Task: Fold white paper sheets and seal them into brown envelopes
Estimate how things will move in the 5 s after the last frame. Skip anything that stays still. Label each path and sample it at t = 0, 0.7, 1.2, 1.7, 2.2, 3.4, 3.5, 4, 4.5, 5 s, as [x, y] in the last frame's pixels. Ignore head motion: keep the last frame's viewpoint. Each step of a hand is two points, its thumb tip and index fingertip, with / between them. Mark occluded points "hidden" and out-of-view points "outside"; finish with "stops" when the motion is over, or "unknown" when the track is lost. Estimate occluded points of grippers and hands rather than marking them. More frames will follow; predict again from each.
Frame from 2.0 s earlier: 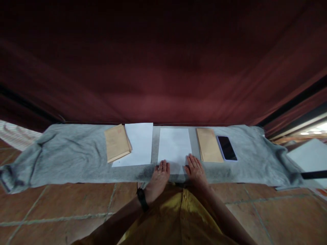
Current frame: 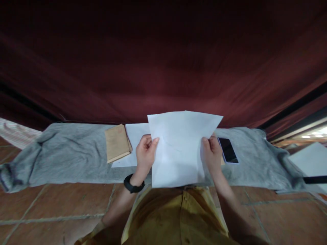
white paper sheet: [180, 148] [175, 157] [175, 156] [175, 156] [175, 156] [177, 156] [177, 153] [176, 147] stops
left hand: [158, 141]/[154, 141] [163, 156]/[161, 146] [171, 154]/[172, 146] [175, 141]/[174, 135] [174, 169]/[173, 158] [162, 166]/[162, 161] [162, 162]/[161, 158] [162, 153]/[160, 146] [162, 153]/[161, 145] [177, 152]/[176, 144]
right hand: [204, 141]/[202, 143] [185, 153]/[186, 144] [177, 156]/[176, 147] [178, 155]/[178, 147] [178, 155]/[178, 147] [195, 163]/[192, 162] [195, 159]/[192, 159] [191, 154]/[192, 151] [191, 154]/[192, 146] [188, 152]/[187, 146]

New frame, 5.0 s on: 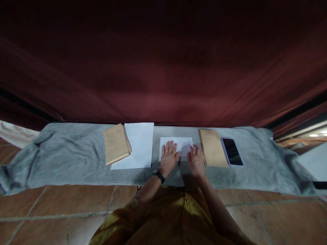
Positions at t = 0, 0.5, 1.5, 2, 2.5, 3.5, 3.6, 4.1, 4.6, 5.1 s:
left hand: [178, 153]/[177, 144] [172, 149]/[171, 141] [172, 148]/[172, 140] [171, 148]/[167, 140] [177, 160]/[175, 149] [166, 149]/[160, 143] [165, 149]/[160, 143] [167, 142]/[169, 140] unknown
right hand: [189, 153]/[189, 146] [180, 146]/[181, 139] [175, 147]/[174, 140] [185, 146]/[189, 139] [185, 147]/[188, 139] [184, 154]/[188, 145] [184, 154]/[188, 145] [181, 151]/[179, 144] [194, 157]/[194, 152] [184, 156]/[182, 148]

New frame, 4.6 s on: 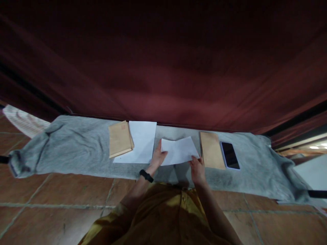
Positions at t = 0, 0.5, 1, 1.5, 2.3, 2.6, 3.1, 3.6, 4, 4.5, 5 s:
right hand: [192, 157]/[193, 152] [183, 155]/[182, 147] [177, 151]/[177, 145] [177, 152]/[175, 145] [182, 154]/[184, 146] [182, 154]/[184, 145] [182, 153]/[184, 145] [181, 153]/[180, 146] [180, 151]/[180, 144] [186, 155]/[190, 147] [176, 166]/[179, 156]

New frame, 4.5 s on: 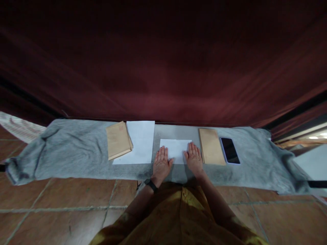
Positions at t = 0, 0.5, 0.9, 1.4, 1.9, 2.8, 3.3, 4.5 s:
left hand: [172, 159]/[166, 149] [171, 159]/[166, 149] [175, 159]/[170, 148] [186, 154]/[182, 143] [173, 150]/[168, 141] [169, 153]/[164, 143] [175, 159]/[172, 149] [166, 161]/[164, 151]
right hand: [186, 153]/[190, 144] [177, 164]/[178, 154] [183, 166]/[187, 155] [184, 167]/[186, 155] [183, 166]/[186, 155] [175, 159]/[177, 150] [182, 159]/[185, 149] [184, 159]/[189, 150]

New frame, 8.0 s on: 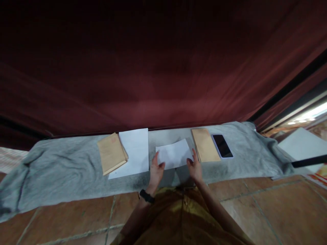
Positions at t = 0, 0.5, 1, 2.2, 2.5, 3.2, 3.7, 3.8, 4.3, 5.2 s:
white paper sheet: [174, 154] [173, 156] [173, 156] [173, 156] [173, 156] [173, 156] [173, 156] [173, 156] [173, 155] [175, 166]
left hand: [164, 163]/[158, 152] [168, 164]/[168, 154] [168, 166]/[163, 156] [167, 154]/[163, 146] [166, 155]/[162, 147] [167, 155]/[162, 148] [170, 166]/[166, 156] [170, 167]/[166, 157] [170, 167]/[167, 157] [165, 163]/[161, 156]
right hand: [188, 159]/[192, 150] [177, 163]/[176, 154] [181, 165]/[185, 154] [178, 151]/[180, 143] [177, 151]/[179, 143] [178, 157]/[181, 148] [181, 156]/[183, 148] [184, 156]/[185, 148] [187, 155]/[187, 155] [189, 183]/[180, 175]

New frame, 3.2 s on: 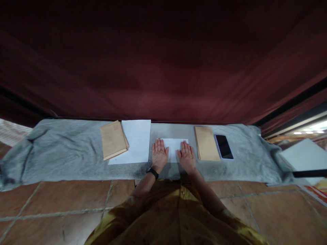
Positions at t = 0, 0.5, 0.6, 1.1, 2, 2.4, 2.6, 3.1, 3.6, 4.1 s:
white paper sheet: [173, 150] [173, 150] [173, 150] [173, 150] [174, 160] [174, 154] [174, 151] stops
left hand: [167, 149]/[163, 141] [170, 160]/[167, 150] [169, 160]/[167, 150] [170, 160]/[167, 150] [164, 156]/[161, 149] [159, 160]/[163, 153] [161, 162]/[162, 153] [162, 155]/[160, 146] [162, 155]/[165, 149] [177, 158]/[180, 149]
right hand: [179, 152]/[182, 143] [181, 152]/[184, 144] [184, 152]/[186, 144] [187, 152]/[187, 151] [186, 178]/[179, 169] [191, 167]/[185, 161] [187, 158]/[186, 159] [185, 154]/[187, 149] [185, 154]/[186, 149] [181, 152]/[182, 146]

